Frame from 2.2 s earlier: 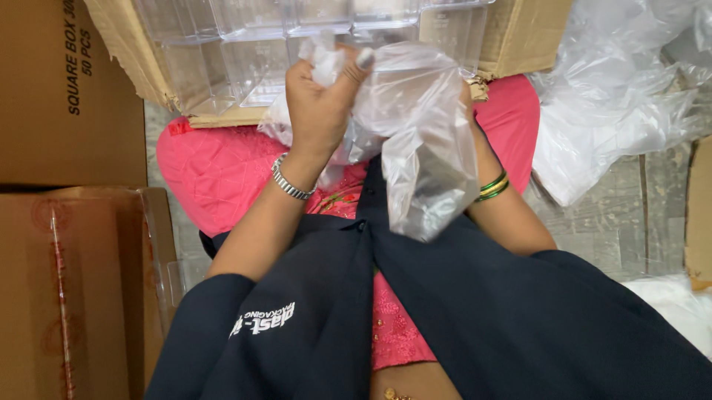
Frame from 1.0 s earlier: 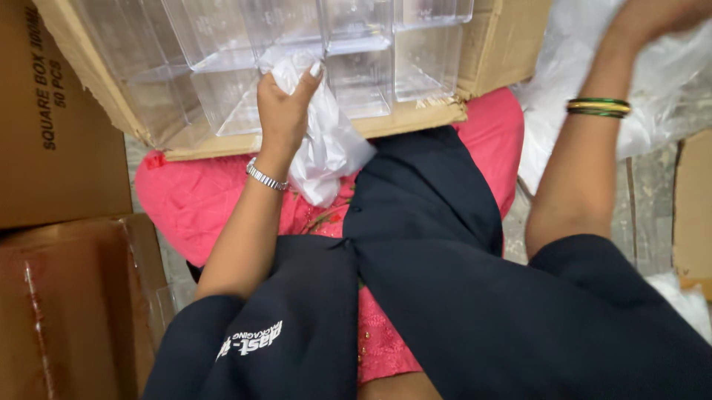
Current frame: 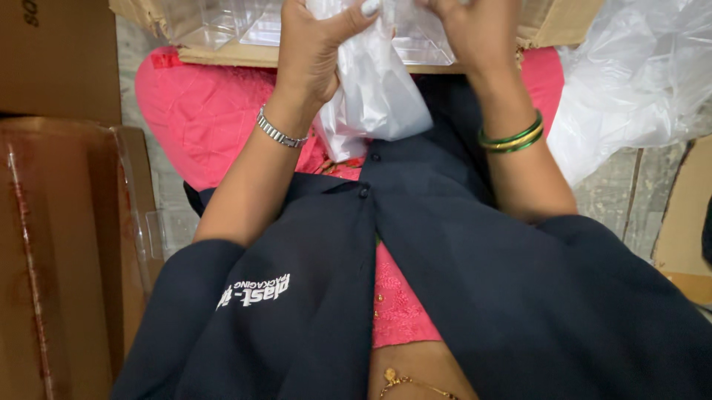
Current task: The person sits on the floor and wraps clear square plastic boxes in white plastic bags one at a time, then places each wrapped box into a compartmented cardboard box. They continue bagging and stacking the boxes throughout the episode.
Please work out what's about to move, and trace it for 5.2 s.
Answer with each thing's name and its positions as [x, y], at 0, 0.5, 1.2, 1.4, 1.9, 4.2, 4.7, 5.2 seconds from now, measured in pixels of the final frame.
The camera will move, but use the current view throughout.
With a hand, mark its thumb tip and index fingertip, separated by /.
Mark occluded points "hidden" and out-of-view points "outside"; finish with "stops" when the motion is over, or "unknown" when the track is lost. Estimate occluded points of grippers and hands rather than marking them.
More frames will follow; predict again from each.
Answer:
bunch of white plastic bags: [365, 78] [352, 86] [357, 96] [357, 85] [365, 91] [334, 60] [338, 61] [366, 76]
thin translucent plastic bag: hidden [404, 76] [429, 68] [410, 38] [440, 71] hidden hidden hidden
left hand: [371, 12]/outside [379, 25]/[371, 11] [381, 18]/[380, 16] outside [402, 7]/[399, 23] outside outside [381, 5]/outside

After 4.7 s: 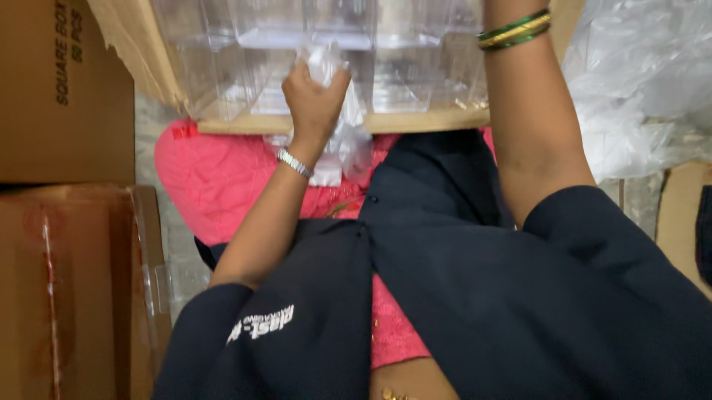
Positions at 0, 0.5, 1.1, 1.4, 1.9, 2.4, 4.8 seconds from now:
bunch of white plastic bags: [340, 124] [368, 143] [357, 156] [367, 154] [376, 161] [363, 148] [309, 121]
thin translucent plastic bag: hidden hidden [405, 142] [407, 140] [417, 135] [368, 74] hidden
left hand: [340, 65]/[326, 53] [380, 85]/[367, 69] [391, 106]/[380, 98] [381, 86]/[382, 92] [394, 101]/[394, 100] [367, 67]/[352, 48] [207, 56]/[286, 9]

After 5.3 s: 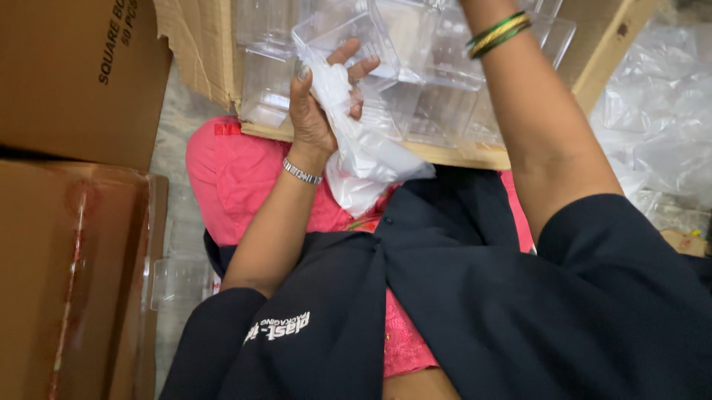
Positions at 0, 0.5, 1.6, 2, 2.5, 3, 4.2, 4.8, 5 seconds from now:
bunch of white plastic bags: [358, 147] [365, 155] [390, 195] [386, 203] [382, 187] hidden [408, 200] [400, 174] [423, 157]
clear square plastic box: [347, 50] [384, 72] [431, 148] [430, 157] [431, 137] hidden hidden hidden [483, 160]
thin translucent plastic bag: hidden hidden hidden hidden hidden hidden [469, 195] [462, 151] [487, 170]
left hand: [301, 71]/[354, 42] [336, 78]/[372, 64] [428, 130]/[426, 114] [430, 143]/[427, 127] [421, 126]/[412, 121] unknown

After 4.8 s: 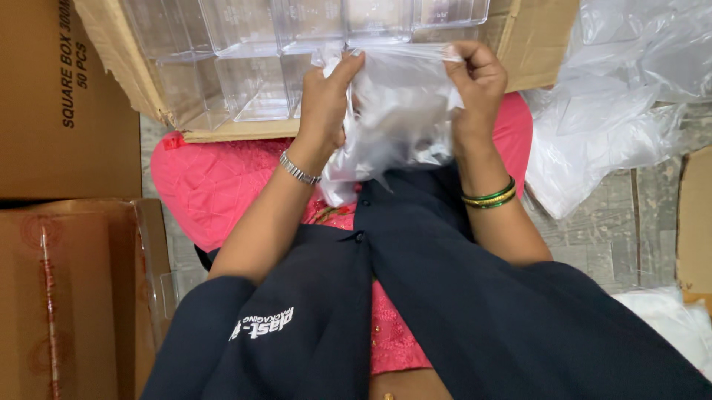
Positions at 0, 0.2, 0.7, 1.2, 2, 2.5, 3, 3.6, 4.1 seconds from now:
bunch of white plastic bags: [343, 144] [344, 120] [330, 162] [350, 132] [347, 129] [328, 149] [332, 156] [334, 158] [332, 171]
clear square plastic box: hidden [421, 109] [473, 166] [569, 108] hidden hidden hidden hidden hidden
thin translucent plastic bag: [403, 106] [421, 118] [467, 168] [569, 108] hidden hidden hidden hidden hidden
left hand: [360, 56]/[362, 64] [372, 76]/[379, 77] [377, 104]/[373, 108] [368, 83]/[370, 73] [367, 86]/[366, 86] [324, 93]/[326, 93] [343, 107]/[325, 84] [343, 112]/[337, 103] [341, 106]/[348, 113]
right hand: [445, 56]/[441, 51] [429, 88]/[417, 81] [495, 147]/[489, 133] [592, 104]/[629, 107] unknown

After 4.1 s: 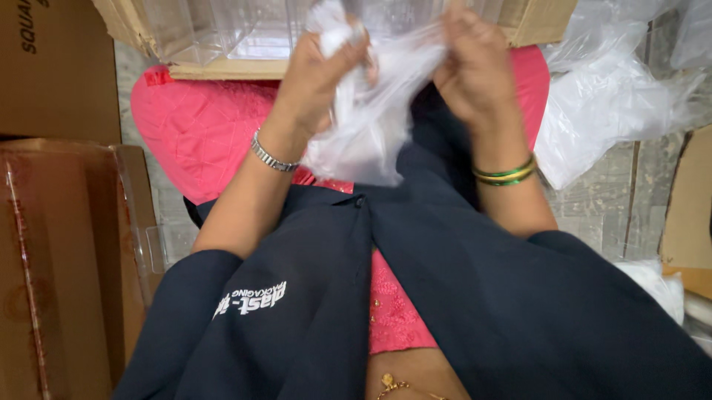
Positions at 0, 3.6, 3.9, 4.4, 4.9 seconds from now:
bunch of white plastic bags: [345, 117] [348, 100] [349, 107] [349, 126] [350, 98]
thin translucent plastic bag: hidden [386, 78] [403, 90] [418, 91] [412, 41]
left hand: [361, 39]/[367, 49] [356, 19]/outside [383, 47]/[373, 33] [374, 54]/[382, 50] outside/[369, 4]
right hand: [447, 18]/[440, 36] [413, 14]/[423, 17] [421, 28]/[431, 22] outside/[495, 26] [464, 5]/outside

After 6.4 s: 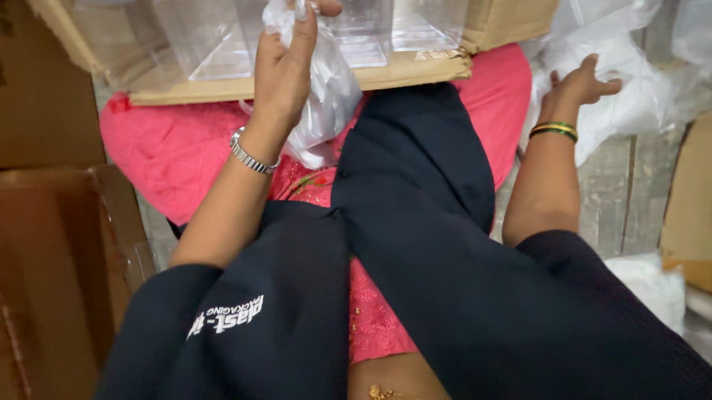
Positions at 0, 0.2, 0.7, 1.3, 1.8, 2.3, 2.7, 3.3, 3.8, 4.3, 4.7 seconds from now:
bunch of white plastic bags: [320, 89] [325, 93] [343, 94] [315, 90] [324, 86] [320, 89] [320, 87] [328, 87] [305, 96] [290, 141] [297, 127]
thin translucent plastic bag: [595, 61] [608, 42] hidden hidden hidden hidden hidden hidden hidden hidden hidden
clear square plastic box: [595, 61] [608, 42] hidden hidden hidden hidden hidden hidden hidden hidden hidden
thin translucent plastic bag: hidden hidden hidden [368, 63] [365, 66] [369, 79] [374, 78] [346, 0] outside [397, 69] [584, 15]
clear square plastic box: hidden hidden hidden hidden hidden hidden hidden hidden outside [403, 77] [584, 24]
left hand: [310, 9]/[333, 14] [338, 46]/[335, 24] [354, 23]/[349, 20] [330, 6]/[316, 2] outside outside/[326, 8] outside outside outside outside/[371, 4] outside
right hand: [599, 47]/[631, 72] [616, 16]/[676, 33] [376, 44]/[383, 33] [408, 0]/[406, 28] outside/[402, 8] outside outside outside outside [415, 49]/[398, 9] [632, 45]/[614, 11]

